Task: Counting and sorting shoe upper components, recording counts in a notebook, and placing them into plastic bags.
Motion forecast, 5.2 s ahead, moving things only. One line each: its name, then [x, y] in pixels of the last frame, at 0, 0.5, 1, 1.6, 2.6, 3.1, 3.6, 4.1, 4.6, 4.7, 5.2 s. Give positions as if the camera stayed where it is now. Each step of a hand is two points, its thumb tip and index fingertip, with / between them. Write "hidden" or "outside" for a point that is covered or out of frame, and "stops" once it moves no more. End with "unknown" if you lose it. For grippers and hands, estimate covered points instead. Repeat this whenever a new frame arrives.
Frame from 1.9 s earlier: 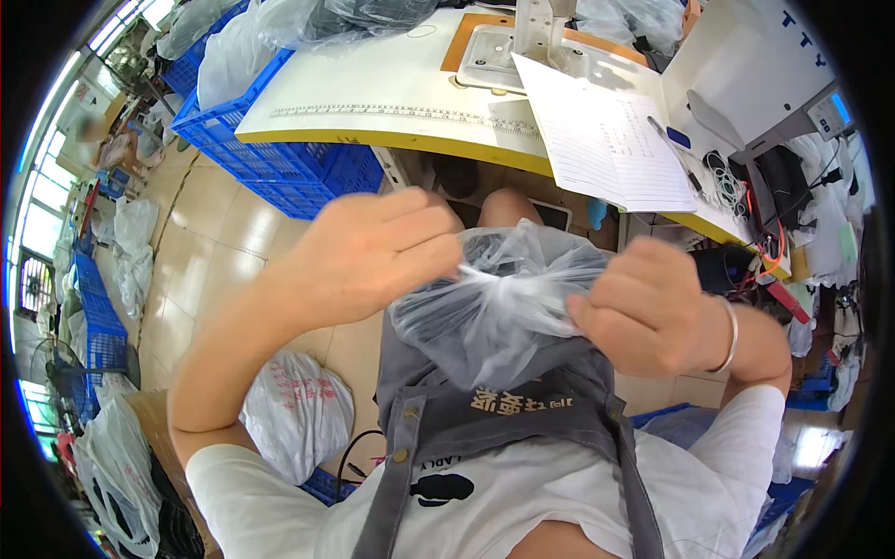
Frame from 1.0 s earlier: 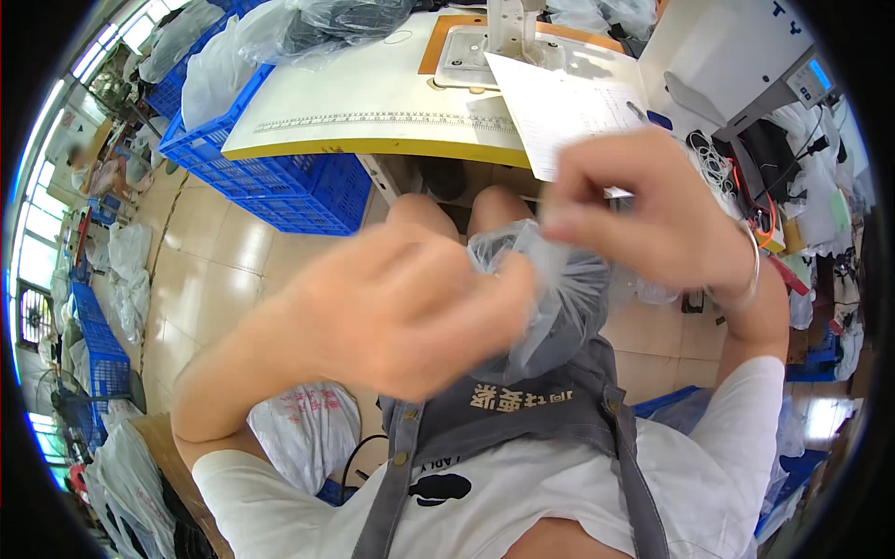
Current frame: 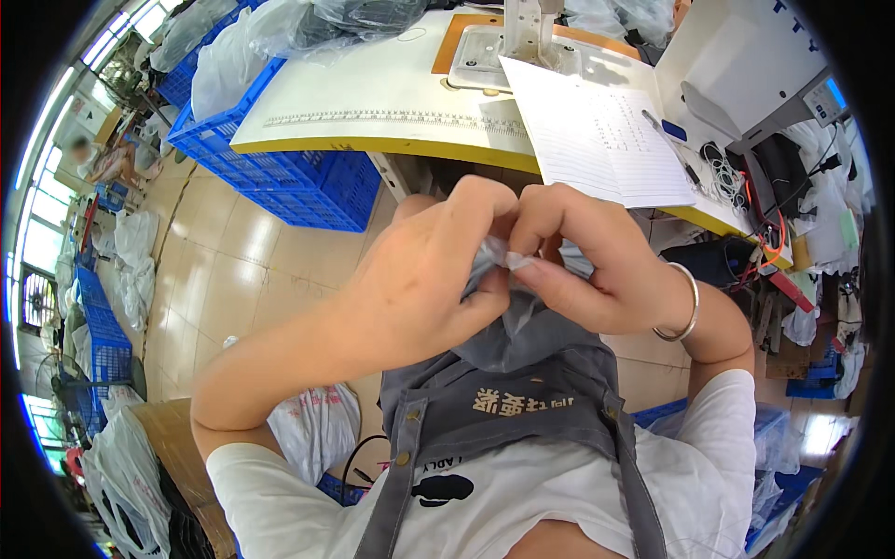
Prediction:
clear plastic bag of dark shoe parts: [520, 319] [523, 340] [542, 314] [500, 332] [487, 294] [553, 292] [608, 279] [561, 275] [405, 289] [370, 290] [187, 403]
white woven sack with red print: [310, 422] [310, 422] [310, 422] [310, 422] [310, 422] [310, 422] [310, 422] [310, 422] [264, 392] [249, 400] [246, 438]
left hand: [493, 286]/[507, 214] [524, 293]/[560, 231] [495, 268]/[508, 251] [504, 291]/[521, 290] [501, 234]/[506, 235] [551, 257]/[543, 261] [543, 289]/[544, 282] [390, 280]/[389, 286] [271, 393]/[266, 396] [268, 415]/[264, 422] [283, 432]/[288, 466]
right hand: [524, 267]/[525, 260] [526, 318]/[520, 301] [534, 256]/[536, 234] [536, 321]/[527, 287] [527, 272]/[533, 242] [578, 282]/[593, 269] [584, 353]/[583, 250] [577, 319]/[571, 287] [462, 291]/[435, 261] [422, 285]/[396, 259] [194, 342]/[177, 334]

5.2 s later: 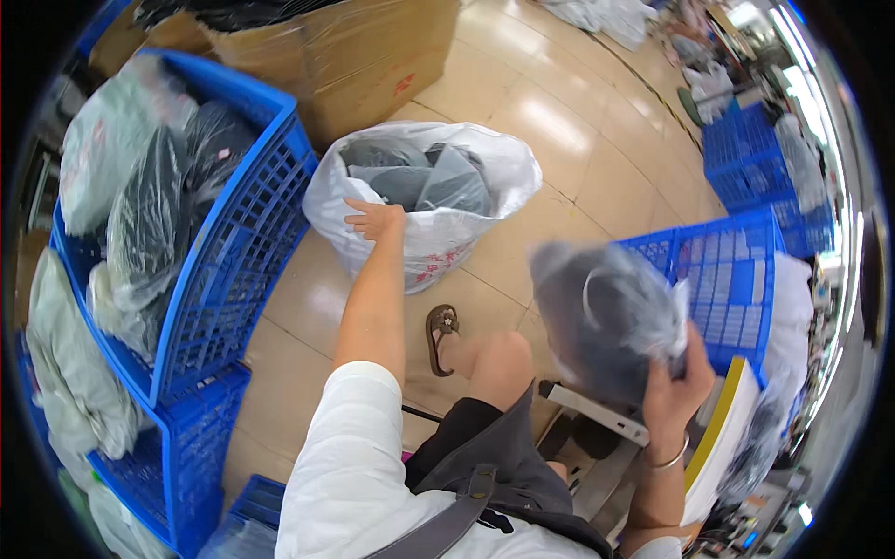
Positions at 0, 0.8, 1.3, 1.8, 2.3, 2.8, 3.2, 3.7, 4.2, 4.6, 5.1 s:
clear plastic bag of dark shoe parts: [608, 319] [444, 211] [388, 189] [376, 220] [376, 220] [402, 143] [392, 210] [408, 218] [412, 207] [511, 139] hidden
white woven sack with red print: [420, 203] [418, 195] [397, 176] [393, 184] [397, 186] [427, 131] [430, 182] [435, 172] [433, 162] [509, 119] [513, 81]
left hand: [394, 205]/[342, 198] [348, 224]/[347, 222] [342, 259]/[359, 271] [337, 283]/[353, 295] [349, 273]/[360, 288] [288, 329]/[307, 337] [328, 330]/[327, 362] [358, 304]/[351, 330] [369, 284]/[365, 312] [464, 283]/[444, 311] [400, 153]/[394, 167]
right hand: [659, 350]/[681, 317] [494, 216]/[494, 208] [422, 196]/[426, 187] [467, 155]/[463, 141] [469, 152]/[479, 156] [531, 33]/[542, 45] [518, 135]/[521, 117] [526, 180]/[537, 185] [536, 146]/[545, 166] [615, 140]/[625, 160] [631, 118]/[629, 141]

